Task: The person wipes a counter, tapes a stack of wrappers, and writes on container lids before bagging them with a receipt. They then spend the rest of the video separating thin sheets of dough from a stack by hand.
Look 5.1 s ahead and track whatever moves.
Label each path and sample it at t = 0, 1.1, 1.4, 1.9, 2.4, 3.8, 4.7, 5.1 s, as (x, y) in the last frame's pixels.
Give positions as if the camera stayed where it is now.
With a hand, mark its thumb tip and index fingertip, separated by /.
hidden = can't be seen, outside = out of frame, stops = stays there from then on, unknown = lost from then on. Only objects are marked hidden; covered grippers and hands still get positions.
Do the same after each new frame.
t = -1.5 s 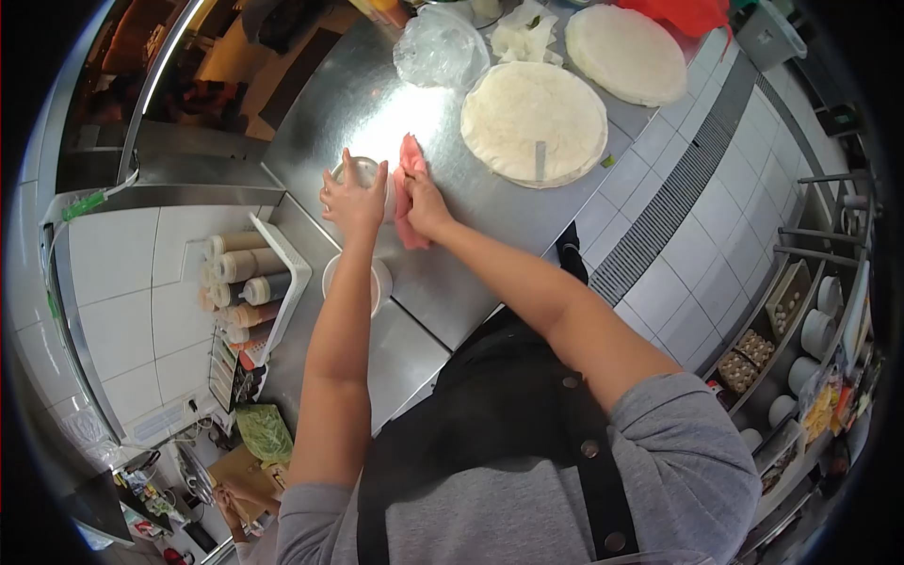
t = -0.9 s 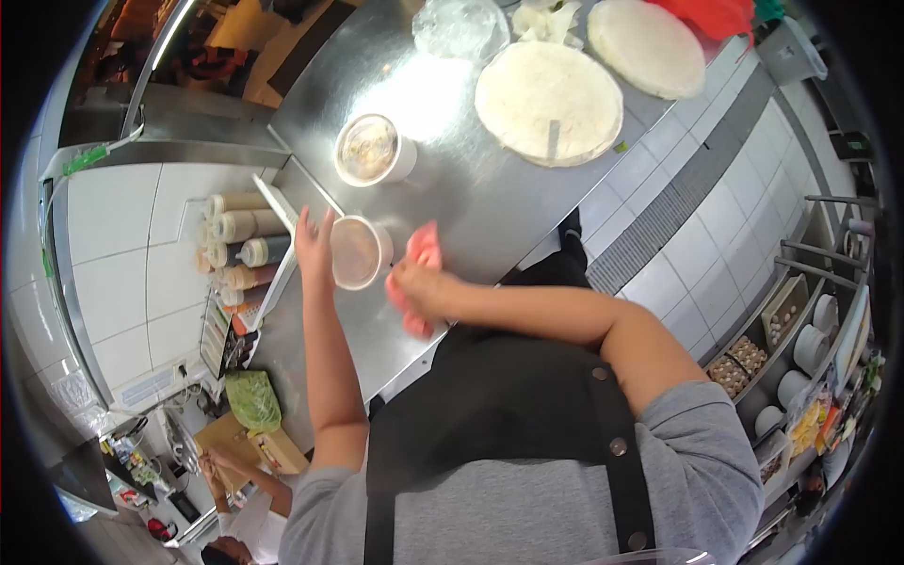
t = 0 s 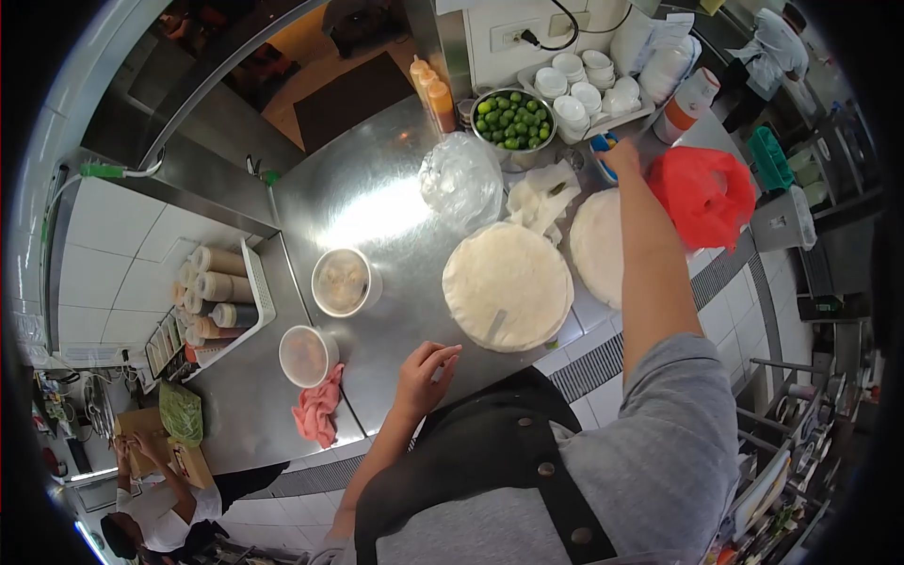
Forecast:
blue tape dispenser: (603, 153) (404, 234) stops
left hand: (453, 358)/(459, 348) (421, 269)/(413, 257) (429, 251)/(413, 240) (422, 245)/(415, 239) (422, 239)/(415, 242) (335, 271)/(332, 266) (299, 281)/(320, 268) (307, 277)/(316, 270)
right hand: (598, 154)/(625, 142) (397, 218)/(423, 205) (409, 232)/(421, 234) (456, 287)/(464, 279) (559, 356)/(560, 349) (393, 282)/(411, 285) (354, 265)/(367, 266) (375, 260)/(380, 266)

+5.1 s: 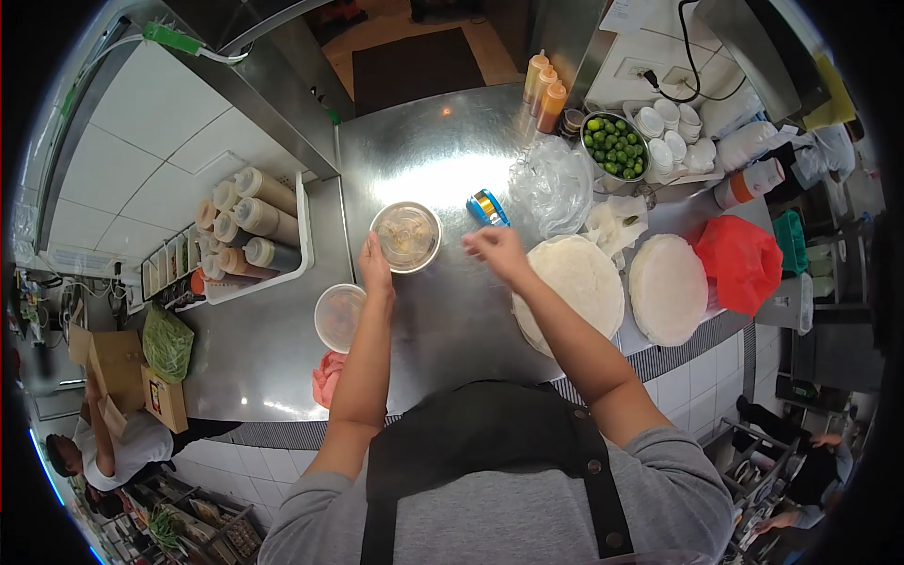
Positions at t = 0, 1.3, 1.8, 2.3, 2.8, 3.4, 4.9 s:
lidded tub of reddish food: (340, 316) (340, 316) (340, 316) (340, 316) (355, 311) (360, 309) (454, 292)
left hand: (372, 233)/(380, 229) (506, 225)/(496, 218) (477, 229)/(466, 211) (304, 308)/(289, 303) (322, 299)/(313, 287) (331, 302)/(356, 291) (426, 306)/(436, 298)
right hand: (465, 239)/(466, 245) (556, 376)/(557, 372) (562, 364)/(566, 364) (390, 322)/(412, 331) (406, 312)/(424, 314) (394, 341)/(402, 297) (767, 147)/(797, 160)

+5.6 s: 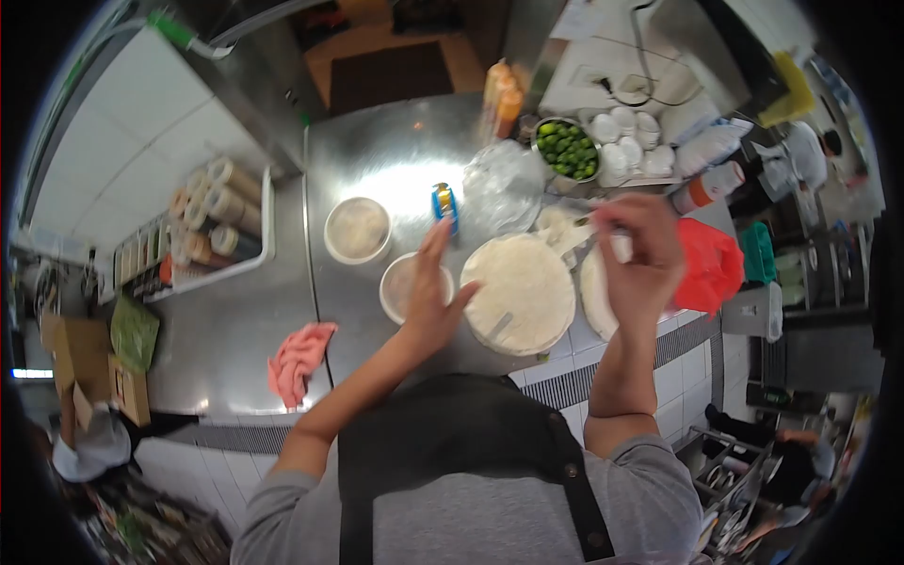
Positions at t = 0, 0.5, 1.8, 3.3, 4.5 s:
black marker pen: (607, 226) (467, 305) (433, 282) hidden (439, 275)
left hand: (473, 277)/(451, 226) (460, 331)/(463, 311) (401, 301)/(403, 321) stops
right hand: (597, 222)/(610, 196) (447, 276)/(422, 316) (407, 274)/(420, 284) unknown

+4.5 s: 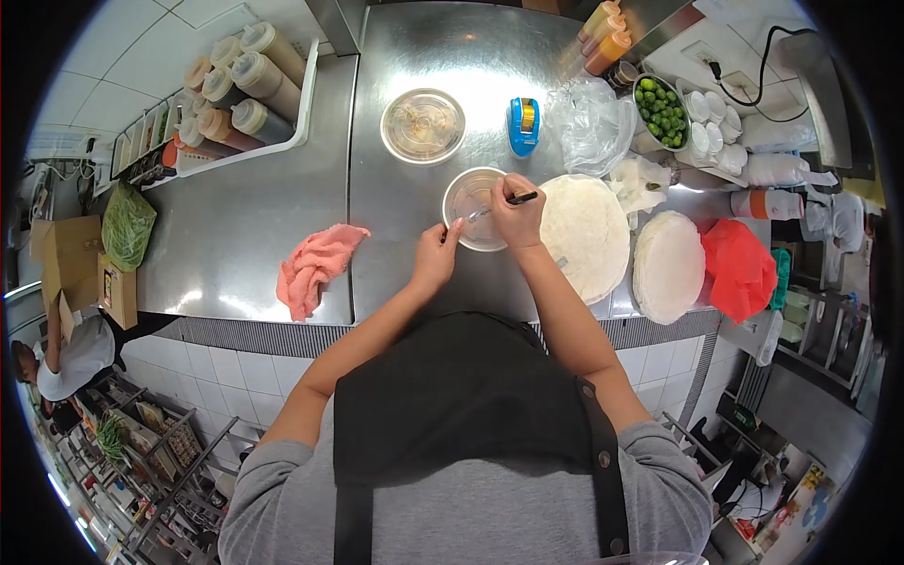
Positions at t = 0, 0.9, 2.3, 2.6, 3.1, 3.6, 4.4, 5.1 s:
lidded tub of yellowish food: (422, 126) (422, 126) (427, 199) (437, 206) stops
lidded tub of reddish food: (482, 209) (484, 207) (509, 152) stops
black marker pen: (516, 201) (548, 197) (471, 175) (467, 193) (462, 198) (467, 195) (472, 188) (472, 188)
black marker cap: (444, 236) hidden hidden hidden (408, 243) stops
left hand: (461, 220)/(454, 243) (459, 219)/(452, 247) (404, 213)/(406, 240) (420, 223)/(419, 248) stops
right hand: (497, 180)/(512, 198) (523, 173)/(530, 195) (462, 141)/(444, 176) (430, 180)/(445, 202) (427, 198)/(445, 204) (432, 189)/(457, 200) (444, 187)/(456, 191) (446, 184)/(460, 190)

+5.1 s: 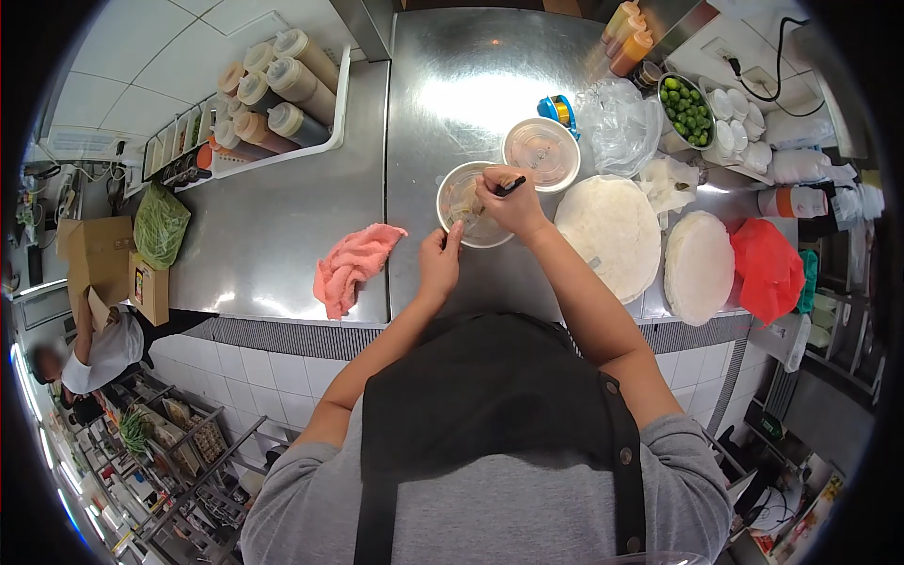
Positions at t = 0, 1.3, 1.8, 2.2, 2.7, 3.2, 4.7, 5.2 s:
black marker pen: (507, 188) (516, 183) (544, 177) (588, 194) (637, 237) (864, 243) hidden hidden
black marker cap: (444, 242) (443, 241) (437, 246) (497, 214) (591, 235) hidden hidden hidden
left hand: (458, 224)/(458, 250) (458, 223)/(456, 248) (453, 246)/(448, 250) (512, 222)/(512, 208) (596, 241)/(602, 231) (644, 262)/(653, 244) (723, 320)/(737, 311) (755, 251)/(748, 223)
right hand: (482, 184)/(495, 189) (490, 169)/(510, 184) (507, 158)/(525, 179) (561, 151)/(578, 189) (620, 196)/(628, 227) (864, 229)/(867, 230) (775, 302)/(789, 323) (759, 295)/(757, 287)

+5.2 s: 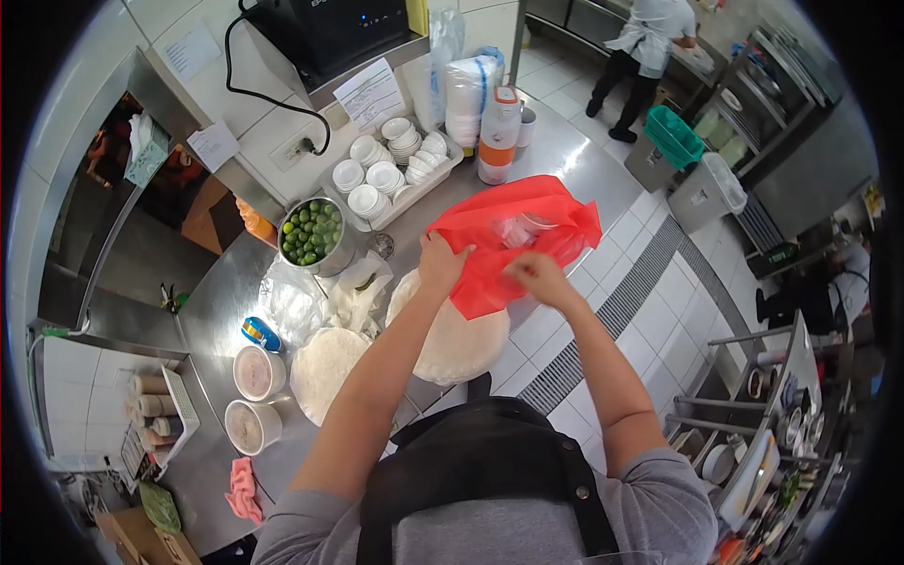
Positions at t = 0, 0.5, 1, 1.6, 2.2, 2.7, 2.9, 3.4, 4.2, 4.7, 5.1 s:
lidded tub of yellowish food: (251, 427) (251, 427) (251, 427) (249, 425) (279, 369) (465, 230) (448, 236) (447, 214) hidden hidden hidden
lidded tub of reddish food: (258, 373) (258, 373) (258, 373) (258, 373) (258, 373) (258, 373) (258, 373) (258, 373) (258, 373) (360, 260) (479, 223)
red carrier bag: (511, 243) (475, 239) (452, 238) (443, 275) (466, 250) (468, 231) (471, 213) (449, 215) (488, 220) (506, 223) (474, 199)
left hand: (472, 249)/(442, 236) (410, 249)/(386, 215) (374, 284)/(366, 263) (371, 368)/(361, 339) (413, 324)/(387, 296) (418, 286)/(401, 230) (418, 246)/(394, 176) (398, 242)/(391, 170) unknown
right hand: (509, 281)/(505, 275) (475, 252)/(468, 206) (471, 254)/(447, 237) (255, 421)/(269, 421) (307, 349)/(299, 341) (494, 222)/(482, 214) (466, 231)/(459, 228) (477, 213)/(479, 207) (270, 365)/(275, 364) (404, 226)/(396, 222) (497, 199)/(490, 199)

